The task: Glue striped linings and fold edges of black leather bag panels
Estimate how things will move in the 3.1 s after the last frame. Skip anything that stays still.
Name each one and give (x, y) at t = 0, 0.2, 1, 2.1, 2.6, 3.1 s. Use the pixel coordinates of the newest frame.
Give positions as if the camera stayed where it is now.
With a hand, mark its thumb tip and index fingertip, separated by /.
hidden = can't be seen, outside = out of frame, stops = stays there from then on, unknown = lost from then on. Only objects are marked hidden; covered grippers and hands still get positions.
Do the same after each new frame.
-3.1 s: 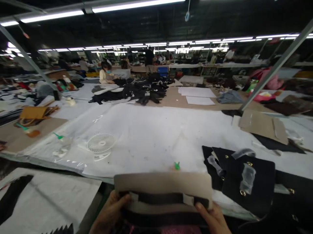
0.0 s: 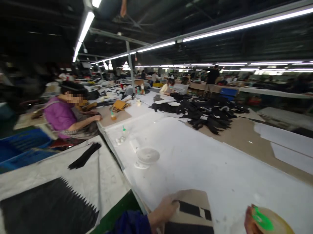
amber glue bottle with green nozzle: hidden hidden outside (289, 223) (272, 230) outside
black bag panel with beige striped lining: (190, 213) (200, 202) (238, 210) (228, 206) (231, 213) (229, 211)
left hand: (181, 205)/(186, 201) (187, 192)/(189, 191) (225, 189)/(227, 189) (219, 188)/(219, 190) (224, 192)/(227, 192) (216, 192)/(220, 189)

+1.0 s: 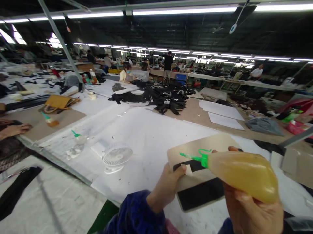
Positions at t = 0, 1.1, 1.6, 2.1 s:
amber glue bottle with green nozzle: (240, 173) (226, 169) (221, 180) (233, 193)
black bag panel with beige striped lining: (201, 175) (194, 175) (197, 181) (195, 179)
left hand: (191, 164)/(192, 161) (186, 165)/(186, 164) (190, 168)/(192, 164) (185, 169)/(187, 164)
right hand: (233, 182)/(254, 156) (212, 170)/(228, 152) (208, 180)/(225, 168) (224, 190)/(237, 179)

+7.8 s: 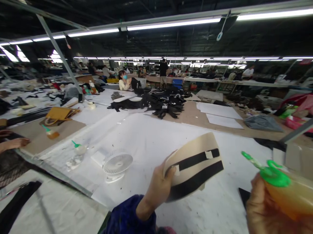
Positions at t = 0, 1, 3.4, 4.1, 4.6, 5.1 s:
amber glue bottle with green nozzle: (292, 194) (235, 178) (279, 206) (234, 178) (229, 177) (214, 178)
black bag panel with beige striped lining: (193, 166) (193, 161) (147, 147) stops
black bag panel with beige striped lining: outside outside outside (196, 190) (193, 208) (191, 205)
left hand: (176, 165)/(178, 155) (182, 167)/(186, 155) (192, 193)/(193, 173) (174, 187)/(186, 185) (176, 198)/(179, 199) (185, 213)/(184, 211)
right hand: (311, 192)/(296, 175) (240, 179)/(230, 166) (278, 209)/(256, 192) (244, 181)/(226, 168) (232, 177)/(224, 171) (217, 178)/(210, 172)

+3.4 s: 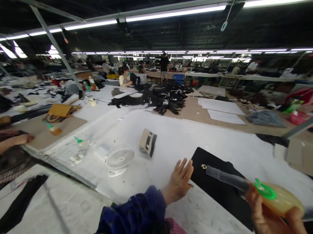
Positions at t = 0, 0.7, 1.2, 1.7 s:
amber glue bottle with green nozzle: (280, 200) (236, 172) (230, 171) (215, 172)
black bag panel with beige striped lining: (224, 187) (196, 185) (191, 202) (191, 198)
left hand: (193, 186)/(194, 167) (176, 180)/(187, 179) (178, 191)/(181, 191) (186, 204)/(185, 202)
right hand: (278, 202)/(257, 186) (247, 175)/(227, 162) (234, 171)/(226, 166) (218, 172)/(211, 167)

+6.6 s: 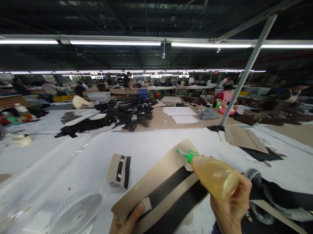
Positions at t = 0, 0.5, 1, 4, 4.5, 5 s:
amber glue bottle with green nozzle: (214, 175) (218, 165) (216, 168) hidden hidden (206, 166)
black bag panel with beige striped lining: hidden hidden (167, 195) (138, 162) stops
black bag panel with beige striped lining: (279, 198) (279, 198) (279, 198) hidden hidden (174, 182)
right hand: (205, 175)/(226, 171) (206, 168)/(230, 166) (209, 170)/(220, 163) unknown

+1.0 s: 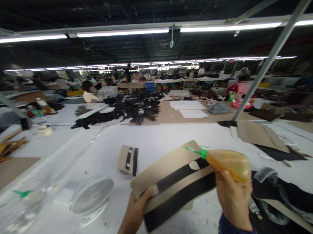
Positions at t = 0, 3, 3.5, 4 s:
amber glue bottle with green nozzle: (227, 164) hidden hidden (217, 161)
black bag panel with beige striped lining: (174, 185) (145, 153) stops
black bag panel with beige striped lining: (281, 194) hidden hidden (182, 174)

